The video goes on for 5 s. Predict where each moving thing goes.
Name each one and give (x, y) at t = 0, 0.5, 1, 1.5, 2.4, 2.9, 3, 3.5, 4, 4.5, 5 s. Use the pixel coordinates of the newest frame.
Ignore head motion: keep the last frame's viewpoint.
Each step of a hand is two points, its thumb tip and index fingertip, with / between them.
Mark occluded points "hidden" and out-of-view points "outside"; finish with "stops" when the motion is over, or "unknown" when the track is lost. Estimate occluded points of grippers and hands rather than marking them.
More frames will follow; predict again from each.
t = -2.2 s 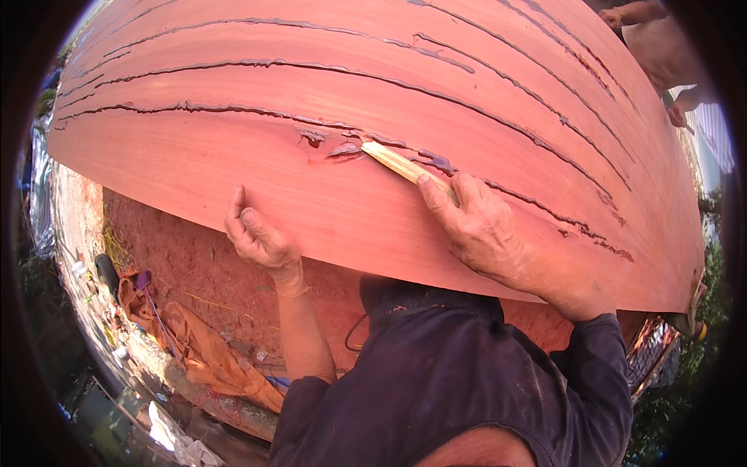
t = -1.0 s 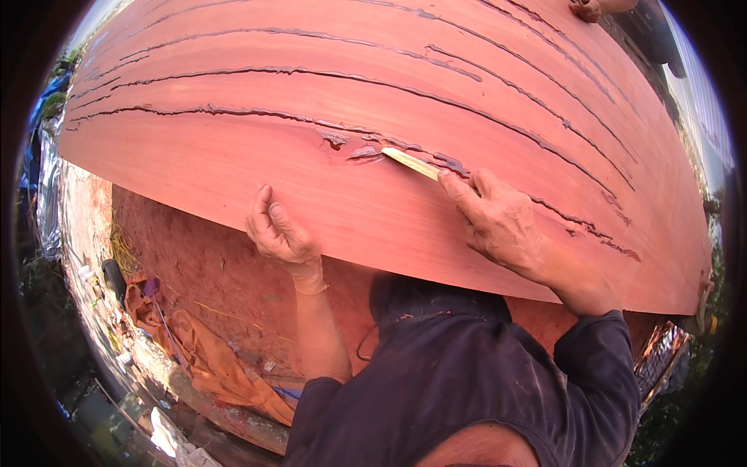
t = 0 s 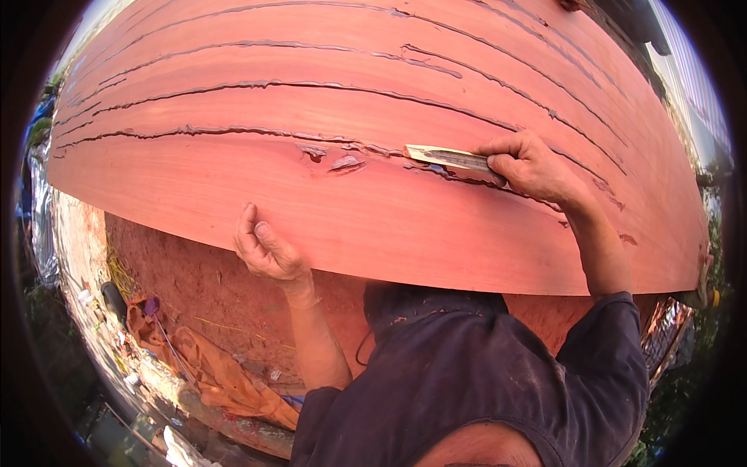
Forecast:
flat bamboo spatula stick: (458, 160) (438, 152) (423, 149) (406, 138) (399, 139) (423, 137) (423, 130) (406, 145) (410, 141) (421, 147) (404, 140)
right hand: (498, 163)/(469, 162) (480, 154)/(451, 156) (466, 149)/(433, 150) (452, 136)/(420, 133) (453, 155)/(421, 135) (471, 155)/(448, 140) (477, 146)/(450, 129) (453, 162)/(438, 147) (460, 150)/(439, 138) (465, 157)/(441, 144) (457, 158)/(433, 144)

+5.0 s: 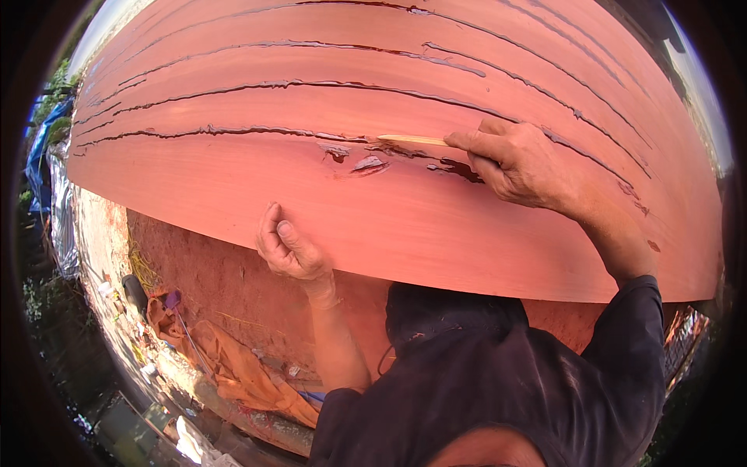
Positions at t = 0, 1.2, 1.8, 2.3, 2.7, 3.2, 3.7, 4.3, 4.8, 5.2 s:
flat bamboo spatula stick: (427, 140) (445, 204) (386, 194) (377, 198) (368, 200) (341, 190) (459, 202) (593, 266) (638, 282) (641, 303)
left hand: (279, 223)/(275, 206) (275, 213)/(277, 198) (287, 227)/(279, 202) (298, 225)/(296, 205) (296, 227)/(295, 208) (296, 229)/(296, 209) (286, 225)/(289, 205) (306, 237)/(298, 199) (656, 318)/(678, 250) unknown
right hand: (482, 159)/(457, 144) (483, 219)/(452, 191) (425, 218)/(399, 189) (414, 227)/(390, 198) (402, 230)/(381, 202) (375, 227)/(361, 184) (481, 262)/(470, 232) (593, 304)/(589, 289) (632, 306)/(631, 299) (633, 321)/(634, 311)

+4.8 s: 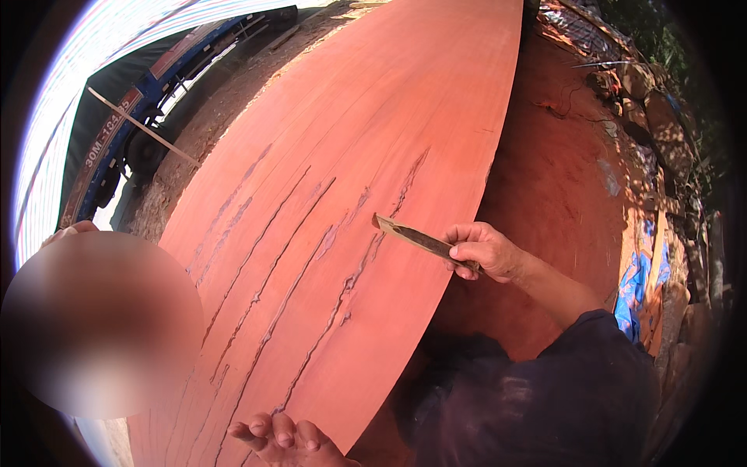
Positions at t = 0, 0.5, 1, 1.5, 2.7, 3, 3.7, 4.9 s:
flat bamboo spatula stick: (424, 242) (464, 216) (445, 228) (437, 227) (491, 197) (475, 162) (430, 162) (400, 171)
right hand: (453, 250)/(443, 252) (484, 233)/(472, 229) (467, 246)/(458, 242) (456, 239)/(449, 237) (506, 210)/(490, 203) (498, 172)/(482, 167) (459, 160)/(441, 164) (428, 172)/(415, 167)

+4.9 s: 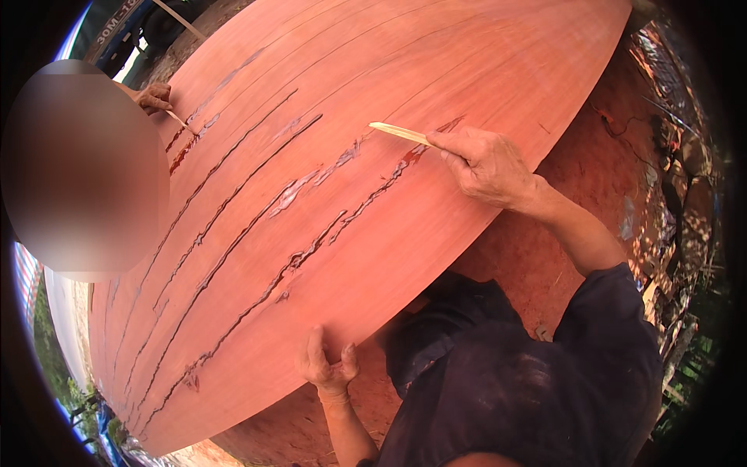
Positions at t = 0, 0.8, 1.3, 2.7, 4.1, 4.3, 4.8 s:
flat bamboo spatula stick: (412, 135) (395, 150) (386, 160) (509, 52) (579, 175) (578, 203) (492, 196)
left hand: (350, 341)/(316, 325) (349, 339)/(320, 324) (341, 336)/(311, 321) (345, 322)/(313, 307) (388, 433)/(383, 362) outside unknown
right hand: (448, 152)/(433, 138) (430, 165)/(417, 150) (430, 179)/(422, 169) (513, 69)/(507, 80) (574, 197)/(559, 190) (567, 222)/(555, 214) (501, 241)/(488, 236)

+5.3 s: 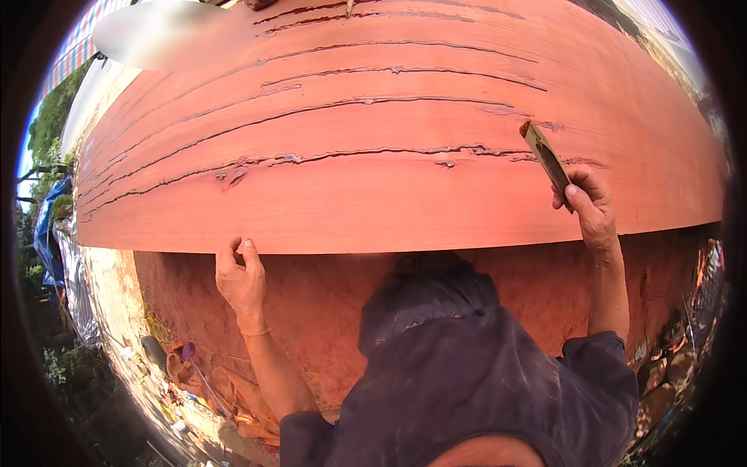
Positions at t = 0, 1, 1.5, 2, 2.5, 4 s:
flat bamboo spatula stick: (549, 161) (484, 109) (451, 81) (439, 69) (429, 69) (410, 95)
left hand: (245, 241)/(238, 240) (196, 249)/(194, 254) stops
right hand: (567, 186)/(554, 172) (513, 115)/(505, 117) (479, 92)/(470, 91) (472, 73)/(460, 68) (461, 68)/(450, 64) (436, 126)/(424, 104)

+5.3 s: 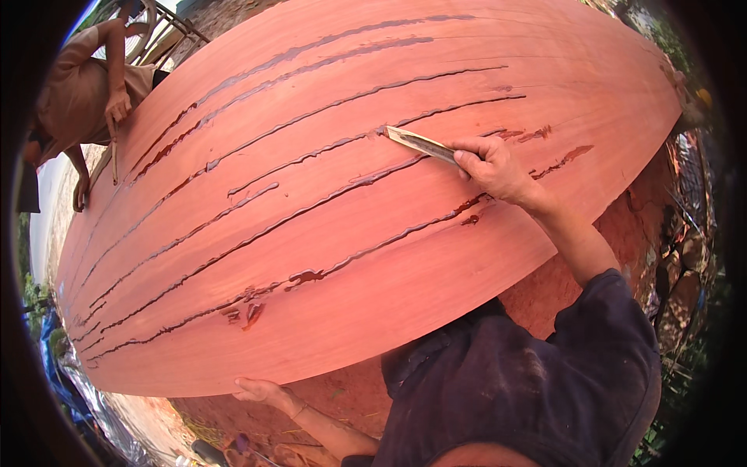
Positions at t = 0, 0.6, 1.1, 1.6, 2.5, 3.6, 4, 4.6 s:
flat bamboo spatula stick: (426, 145) (404, 156) (416, 148) (434, 136) (428, 131) (424, 146) (407, 140) (440, 146)
right hand: (456, 154)/(441, 148) (432, 171)/(417, 156) (452, 168)/(440, 151) (470, 156)/(460, 143) (473, 141)/(456, 134) (453, 171)/(436, 150) (437, 161)/(425, 151) (469, 157)/(451, 152)

